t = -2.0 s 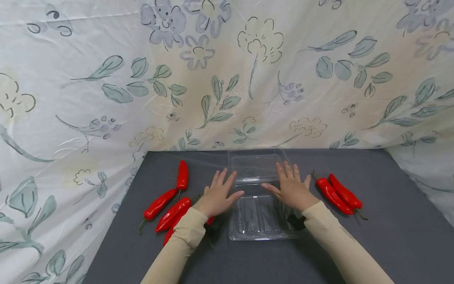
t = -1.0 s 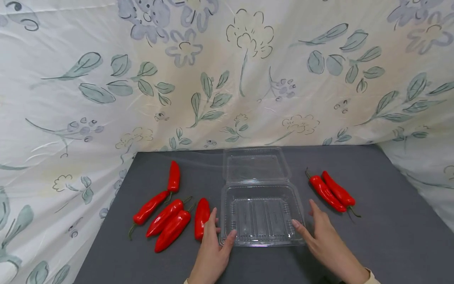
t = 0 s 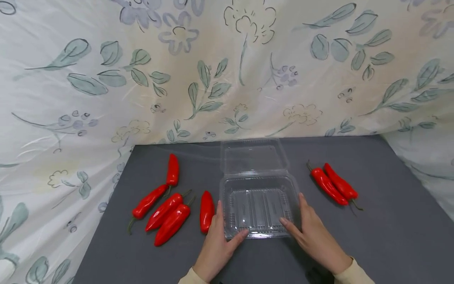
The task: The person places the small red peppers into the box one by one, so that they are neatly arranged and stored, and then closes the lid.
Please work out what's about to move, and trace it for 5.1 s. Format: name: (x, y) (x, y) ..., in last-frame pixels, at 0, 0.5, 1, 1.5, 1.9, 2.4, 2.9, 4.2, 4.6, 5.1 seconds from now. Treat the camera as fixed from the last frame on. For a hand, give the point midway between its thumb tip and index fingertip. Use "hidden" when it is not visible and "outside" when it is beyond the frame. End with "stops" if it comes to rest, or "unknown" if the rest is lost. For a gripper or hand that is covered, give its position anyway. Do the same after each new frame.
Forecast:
red pepper with green stem: (341, 181) (341, 181) (341, 181) (339, 177) (339, 178) (339, 177) (346, 166) (275, 170) (256, 189) (251, 193)
right hand: (293, 208) (333, 182) (349, 177) (344, 185) (344, 185) (343, 186) (347, 172) (278, 174) (260, 191) (255, 194)

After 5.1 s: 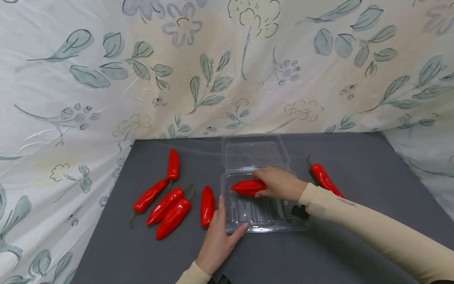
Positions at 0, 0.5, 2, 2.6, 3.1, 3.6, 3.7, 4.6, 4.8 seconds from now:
right hand: (256, 189) (258, 190) (256, 191) (268, 168) (297, 158) (323, 171) (325, 174) (328, 184) (330, 184)

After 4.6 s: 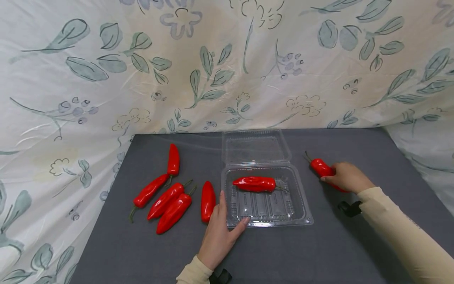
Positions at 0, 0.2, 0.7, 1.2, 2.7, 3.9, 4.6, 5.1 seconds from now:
red pepper with green stem: (328, 175) (330, 175) (331, 174) (326, 160) (262, 190) (261, 196) stops
right hand: (329, 179) (331, 180) (331, 180) (327, 166) (263, 192) (262, 199) stops

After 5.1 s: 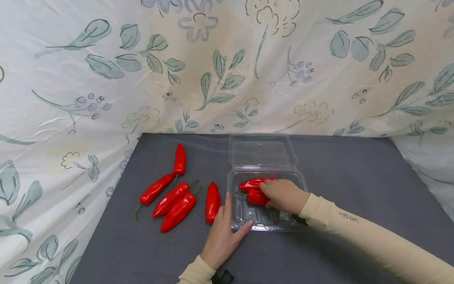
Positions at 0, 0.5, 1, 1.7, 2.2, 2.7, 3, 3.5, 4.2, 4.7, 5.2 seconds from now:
red pepper with green stem: (213, 202) (213, 202) (213, 202) (213, 202) (213, 202) (211, 204) (211, 205) (211, 205) (209, 205) (206, 190) (236, 175)
right hand: (267, 203) (266, 195) (259, 178) (217, 184) (208, 193) (208, 198) (207, 202) (206, 203) (206, 201) (206, 188) (236, 179)

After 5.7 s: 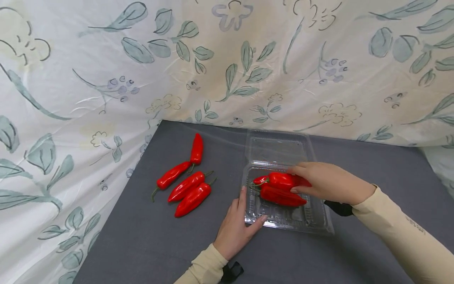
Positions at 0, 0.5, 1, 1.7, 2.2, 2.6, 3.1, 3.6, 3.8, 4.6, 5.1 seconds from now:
red pepper with green stem: (289, 182) (283, 201) (283, 213) (288, 217) stops
left hand: (257, 202) (257, 203) (257, 202) (258, 203) (259, 205) (259, 206) (259, 206) (226, 175) (208, 154) (199, 148) (201, 151)
right hand: (292, 186) (286, 206) (287, 216) (310, 196) (328, 204) (317, 210) stops

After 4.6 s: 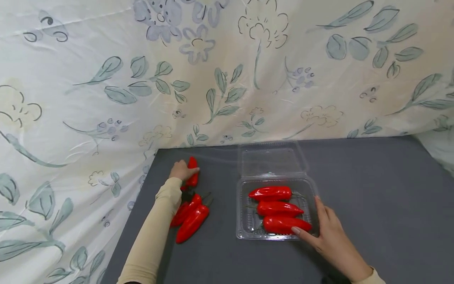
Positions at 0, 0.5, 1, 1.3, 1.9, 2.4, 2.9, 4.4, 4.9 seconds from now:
red pepper with green stem: (192, 172) (192, 172) (190, 170) (196, 160) (222, 156) (249, 166) (276, 190) (280, 202) (278, 204)
left hand: (192, 168) (194, 170) (192, 164) (199, 156) (227, 153) (254, 167) (280, 190) (286, 202) (273, 189)

